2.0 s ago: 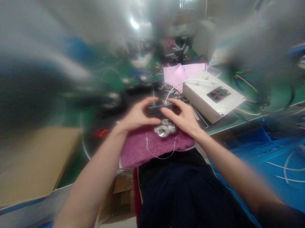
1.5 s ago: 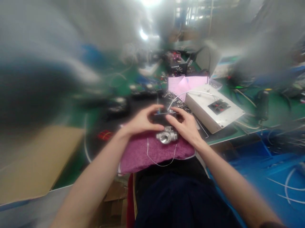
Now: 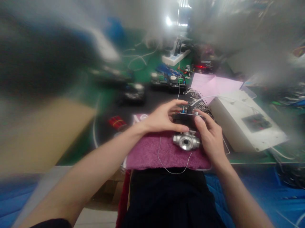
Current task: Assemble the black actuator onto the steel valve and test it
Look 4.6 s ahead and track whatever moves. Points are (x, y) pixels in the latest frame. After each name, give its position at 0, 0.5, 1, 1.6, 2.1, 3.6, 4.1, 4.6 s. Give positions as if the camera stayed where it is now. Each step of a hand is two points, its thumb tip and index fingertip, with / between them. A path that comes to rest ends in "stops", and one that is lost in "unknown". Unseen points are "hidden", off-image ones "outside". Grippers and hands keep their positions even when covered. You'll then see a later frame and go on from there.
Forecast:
left hand: (187, 132)/(188, 105) (185, 120)/(182, 103) (185, 121)/(181, 103) (186, 133)/(186, 110) (187, 129)/(188, 111) (190, 131)/(190, 110) stops
right hand: (197, 118)/(195, 111) (198, 112)/(192, 117) (197, 113)/(192, 115) (194, 119)/(193, 115) (218, 118)/(213, 117) (244, 97)/(247, 96) (248, 96)/(248, 97) (249, 95)/(248, 98)

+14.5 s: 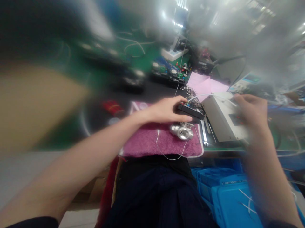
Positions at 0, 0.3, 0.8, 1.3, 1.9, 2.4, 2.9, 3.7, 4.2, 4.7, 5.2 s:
right hand: (235, 99)/(235, 100) (235, 98)/(235, 100) (235, 98)/(235, 100) (235, 98)/(235, 101) (233, 99)/(235, 101) (231, 100)/(234, 100) stops

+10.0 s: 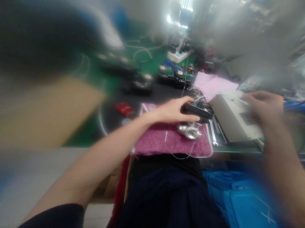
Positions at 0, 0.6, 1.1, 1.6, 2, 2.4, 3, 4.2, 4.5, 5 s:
black actuator with steel valve: (195, 117) (196, 116) (197, 117) (198, 121) (196, 123) (195, 121) (196, 121) stops
left hand: (199, 121)/(196, 104) (200, 121)/(197, 105) (199, 117)/(197, 104) (197, 126)/(203, 104) (197, 133)/(206, 106) (197, 132)/(207, 106) (198, 131)/(207, 105) (195, 130)/(207, 105) stops
right hand: (242, 99)/(245, 98) (242, 99)/(244, 99) (243, 99)/(245, 99) (259, 102)/(260, 99) (207, 116)/(208, 107) (206, 117)/(205, 109) (206, 117)/(207, 107) (205, 116)/(205, 109) (207, 117)/(204, 107) (213, 114)/(208, 110)

